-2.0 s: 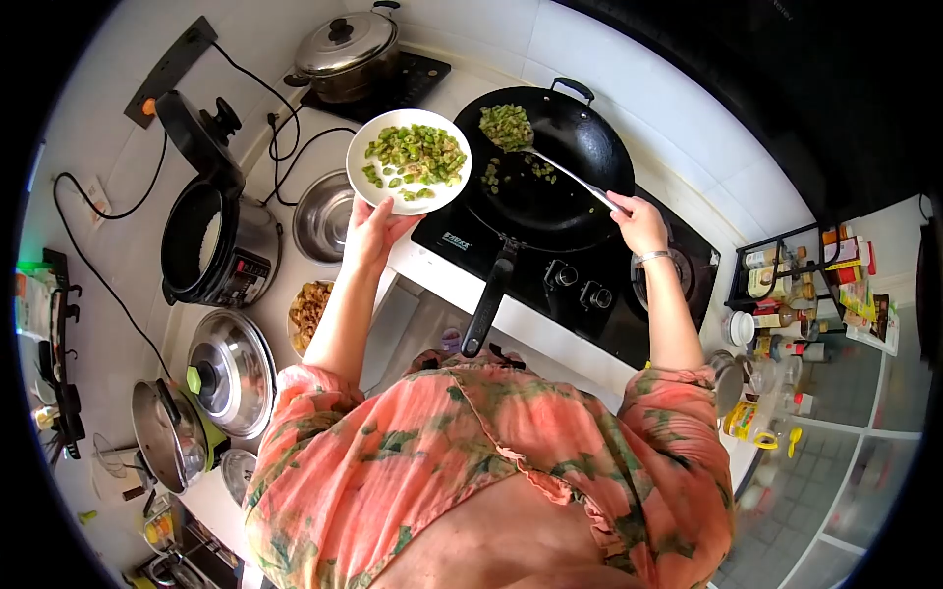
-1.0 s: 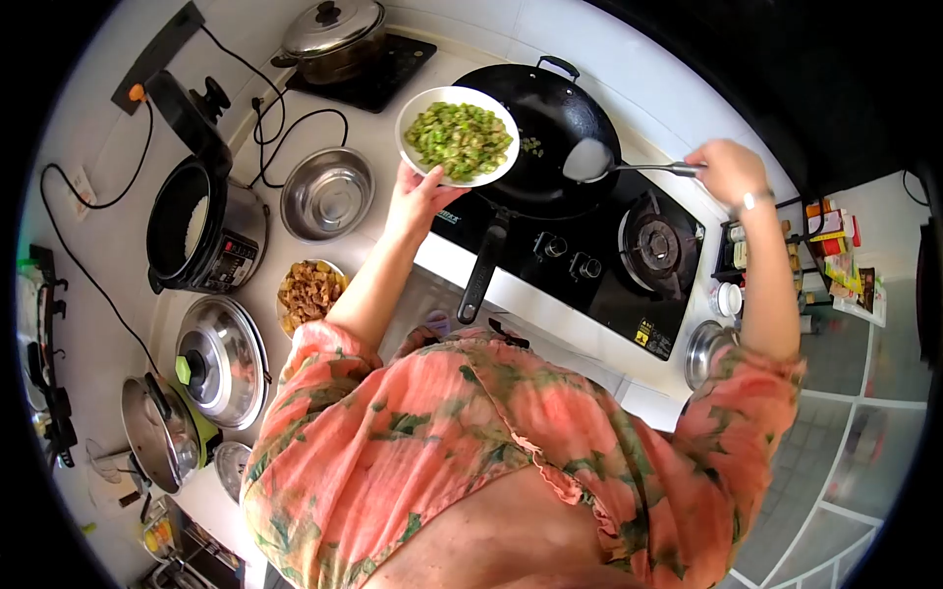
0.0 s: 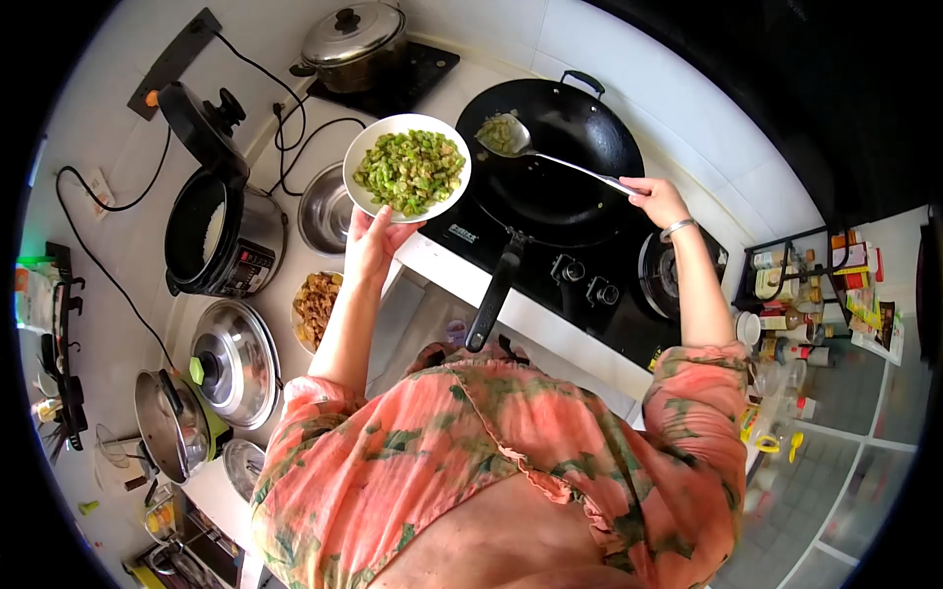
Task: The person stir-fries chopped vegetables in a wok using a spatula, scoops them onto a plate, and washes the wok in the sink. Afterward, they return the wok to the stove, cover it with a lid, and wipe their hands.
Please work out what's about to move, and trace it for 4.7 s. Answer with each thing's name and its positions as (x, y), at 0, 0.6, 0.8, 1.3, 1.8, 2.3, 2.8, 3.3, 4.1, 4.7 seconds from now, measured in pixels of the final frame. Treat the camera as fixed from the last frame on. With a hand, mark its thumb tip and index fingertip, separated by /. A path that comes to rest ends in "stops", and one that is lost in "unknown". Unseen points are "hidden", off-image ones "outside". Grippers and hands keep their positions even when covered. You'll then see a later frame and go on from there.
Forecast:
white plate of chopped green vegetables: (407, 168) (471, 147) (487, 150) (398, 184) (414, 223) (439, 236) (404, 257) (340, 424) (241, 508) (233, 498)
metal spatula: (560, 163) (603, 137) (607, 127) (622, 177) (527, 135) (478, 190) (503, 205) (552, 168) (566, 196) (549, 225)
left hand: (387, 202)/(384, 183) (446, 174)/(443, 154) (462, 177)/(458, 157) (379, 223)/(374, 201) (393, 255)/(390, 235) (420, 270)/(410, 248) (391, 313)/(380, 288) (355, 472)/(337, 459) (252, 526)/(246, 524) (248, 517)/(250, 506)
right hand: (630, 196)/(621, 177) (705, 214)/(695, 183) (724, 220)/(709, 192) (701, 160)/(689, 154) (557, 88)/(560, 92) (567, 147)/(567, 128) (682, 199)/(651, 170) (641, 223)/(629, 198) (603, 225)/(601, 203) (617, 251)/(617, 232)

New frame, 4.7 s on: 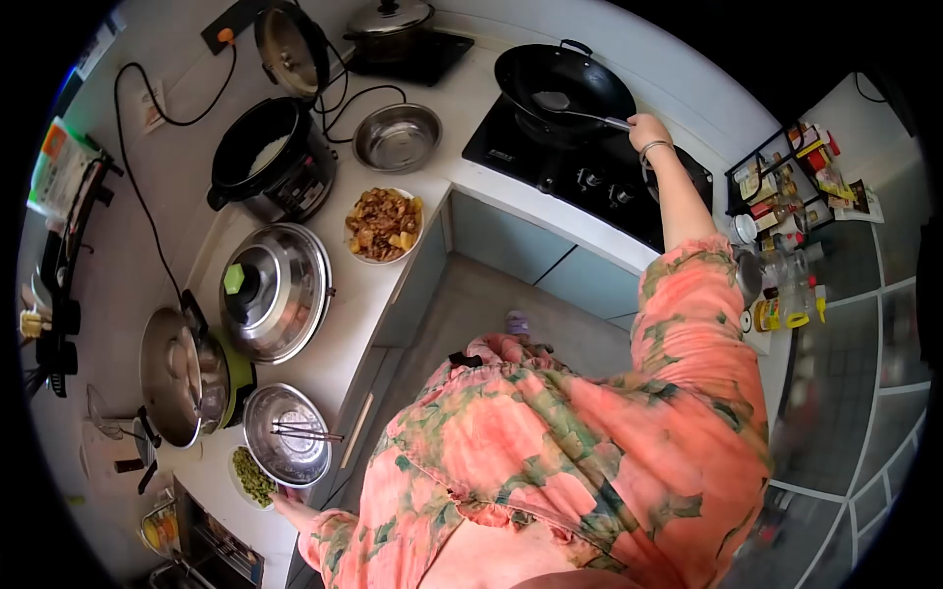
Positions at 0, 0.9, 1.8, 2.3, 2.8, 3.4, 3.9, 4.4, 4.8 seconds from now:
metal spatula: (582, 115) (236, 561) (236, 561) (236, 561) (236, 561) (236, 561) outside stops
black wok: (564, 91) (569, 88) (322, 489) outside outside (223, 578) stops
left hand: (272, 490)/(274, 478) (576, 166)/(565, 160) outside outside outside outside (194, 580)/(186, 573) outside outside
right hand: (634, 122)/(630, 115) (546, 142)/(536, 152) outside outside outside outside/(235, 586) outside outside outside

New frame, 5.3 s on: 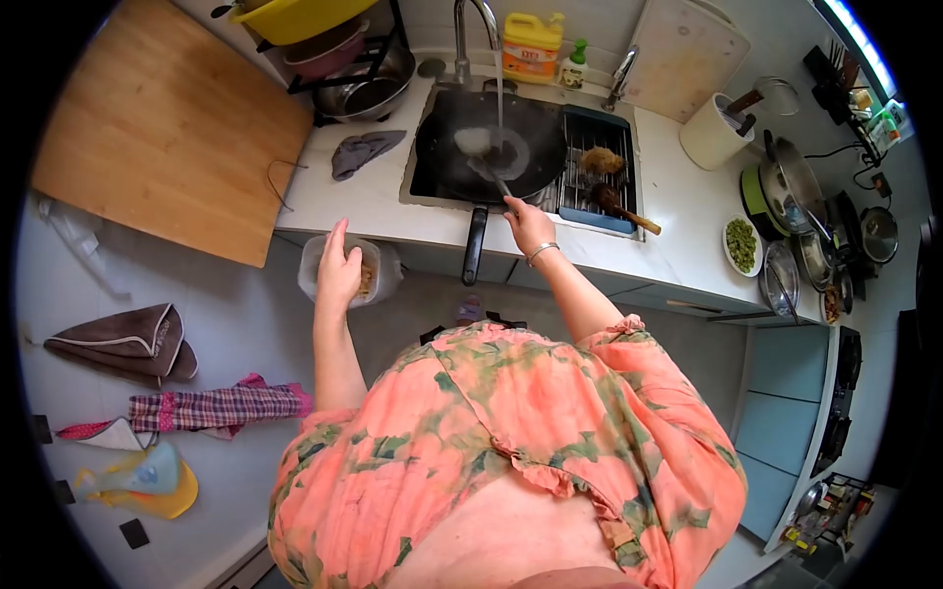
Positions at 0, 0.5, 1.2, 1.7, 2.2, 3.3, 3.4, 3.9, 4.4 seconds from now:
metal spatula: (492, 175) (498, 172) (500, 173) (503, 167) (500, 161) (461, 184) (463, 188) (459, 187) (456, 182)
wooden-handled pot brush: (620, 208) (620, 208) (620, 208) (620, 208) (620, 208) (556, 149) (496, 150) (486, 160) (475, 160)
left hand: (354, 246)/(345, 217) (389, 192)/(392, 166) (446, 104)/(452, 94) (452, 90)/(458, 91) (454, 82)/(453, 83) (450, 193)/(459, 201) (453, 196)/(463, 203) (450, 199)/(462, 208) (448, 199)/(458, 198)
right hand: (506, 211)/(507, 195) (507, 217)/(523, 186) (521, 217)/(548, 201) (527, 218)/(548, 208) (534, 201)/(548, 195) (584, 169)/(574, 154) (531, 161)/(520, 151) (516, 150)/(499, 149) (501, 155)/(493, 154)

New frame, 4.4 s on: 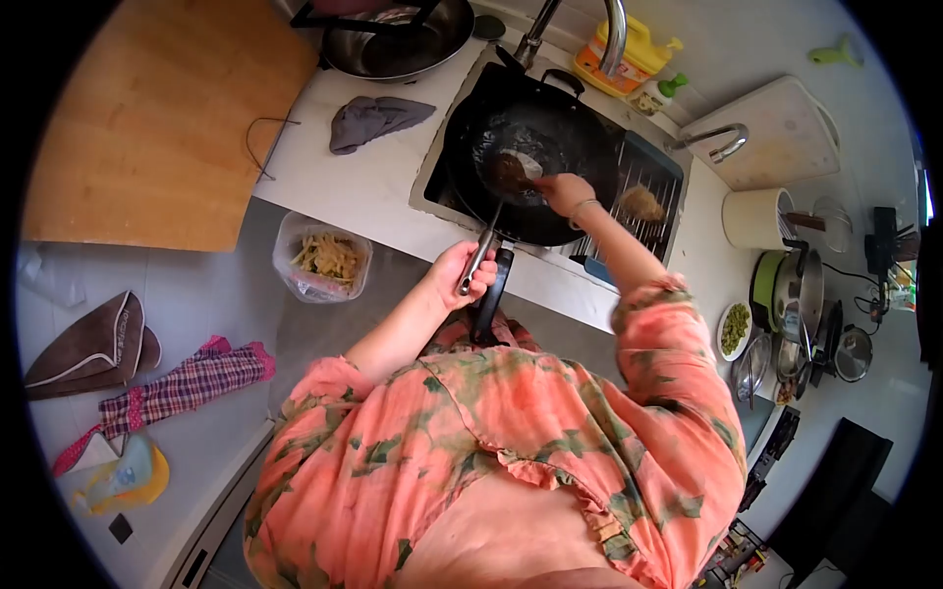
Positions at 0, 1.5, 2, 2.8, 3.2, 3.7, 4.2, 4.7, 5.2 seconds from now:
metal spatula: (494, 221) (475, 192) (462, 178) (466, 191) (462, 177) (488, 217) (484, 210) stops
wooden-handled pot brush: (514, 177) (558, 156) (579, 170) (544, 150) (560, 187) (514, 175) (542, 184) (516, 158) (586, 167)
left hand: (479, 242)/(492, 249) (437, 241)/(419, 239) (430, 235)/(414, 234) (428, 247)/(413, 243) (425, 233)/(411, 227) (474, 235)/(478, 242) (475, 236)/(469, 241) (464, 224)/(476, 235) (477, 241)/(472, 238)
right hand: (548, 184)/(538, 177) (583, 169)/(574, 153) (590, 190)/(586, 183) (569, 167)/(565, 160) (580, 196)/(578, 189) (544, 184)/(540, 178) (569, 195)/(560, 190) (543, 168)/(539, 165) (608, 186)/(606, 175)

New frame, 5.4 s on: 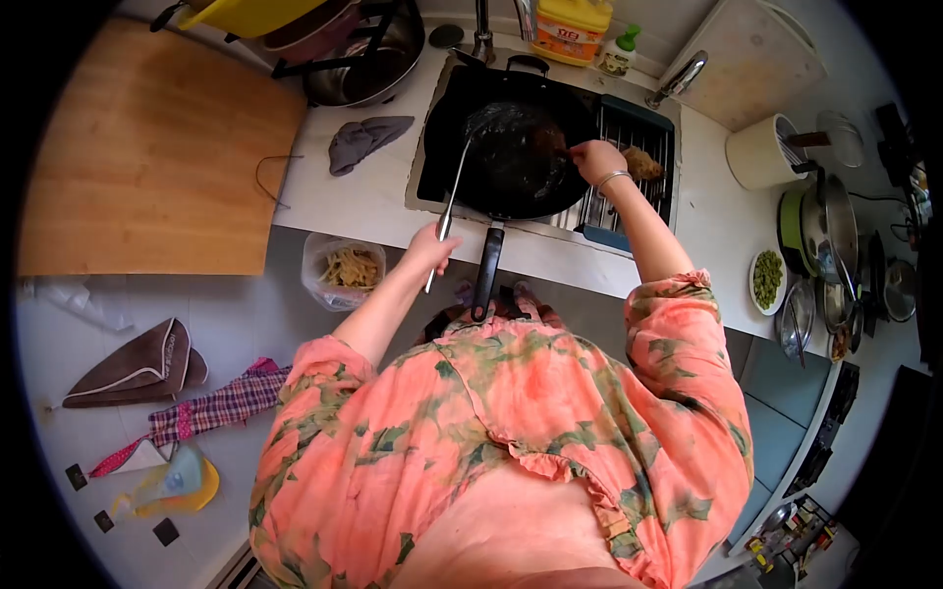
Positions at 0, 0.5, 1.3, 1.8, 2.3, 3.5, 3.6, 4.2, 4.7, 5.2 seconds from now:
metal spatula: (454, 191) (464, 212) (451, 197) (429, 192) (432, 195) (423, 196) (424, 194) (432, 194) stops
wooden-handled pot brush: (554, 144) (491, 152) (537, 167) (504, 168) (538, 130) (570, 146) (554, 179) (538, 180) (520, 183) (511, 159)
left hand: (461, 235)/(451, 237) (481, 285)/(476, 270) (457, 262)/(444, 253) (453, 267)/(443, 254) (452, 272)/(445, 254) (453, 269)/(442, 250) (453, 268)/(442, 250) (452, 267)/(442, 249) (448, 267)/(443, 251) (447, 265)/(440, 258)
right hand: (578, 155)/(573, 149) (518, 143)/(511, 141) (556, 168)/(553, 167) (537, 161)/(530, 159) (554, 117)/(563, 118) (588, 146)/(587, 146) (572, 173)/(573, 172) (558, 183)/(557, 182) (548, 185)/(546, 185) (539, 171)/(538, 170)

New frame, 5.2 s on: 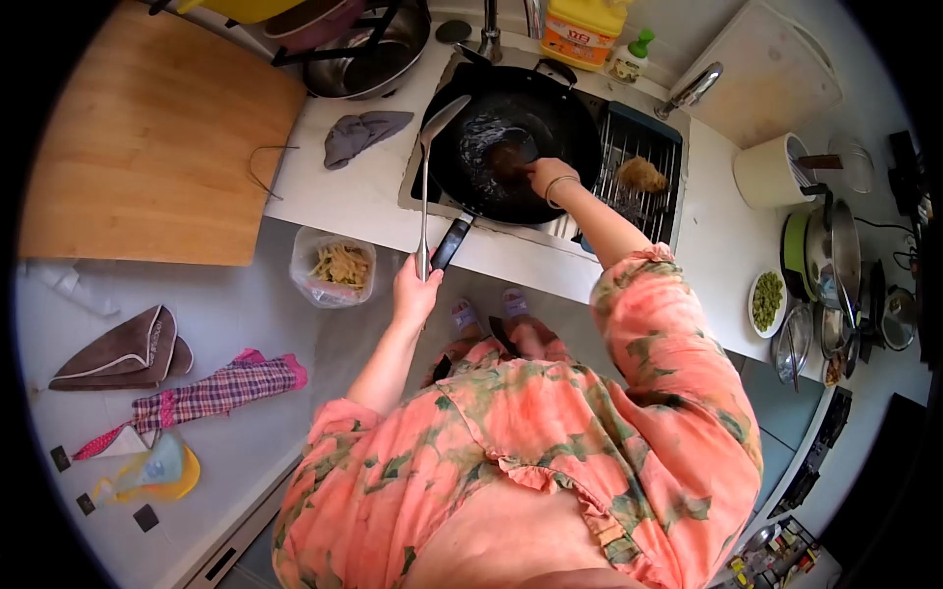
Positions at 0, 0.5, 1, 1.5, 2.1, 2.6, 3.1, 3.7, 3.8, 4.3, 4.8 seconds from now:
metal spatula: (424, 191) (419, 190) (422, 194) (415, 198) (419, 194) (422, 194) (425, 191) (535, 195) (548, 202) (588, 210) (605, 204)
wooden-handled pot brush: (510, 162) (470, 78) (478, 96) (571, 101) (546, 187) (550, 151) (540, 160) (639, 236) (636, 235) (643, 232) (644, 238)
left hand: (436, 269)/(429, 261) (440, 270)/(430, 249) (441, 272)/(433, 257) (444, 271)/(434, 253) (438, 272)/(431, 261) (443, 272)/(434, 258) (438, 269)/(431, 263) (517, 259)/(516, 260) (529, 264)/(528, 265) (586, 264)/(592, 265) (444, 246)/(438, 254)
right hand: (538, 176)/(538, 175) (493, 96)/(494, 93) (482, 104)/(484, 112) (586, 93)/(589, 92) (569, 186)/(567, 186) (565, 160)/(552, 156) (550, 173)/(548, 172) (655, 247)/(655, 244) (654, 245)/(655, 245) (646, 245)/(653, 244) (588, 285)/(588, 289)

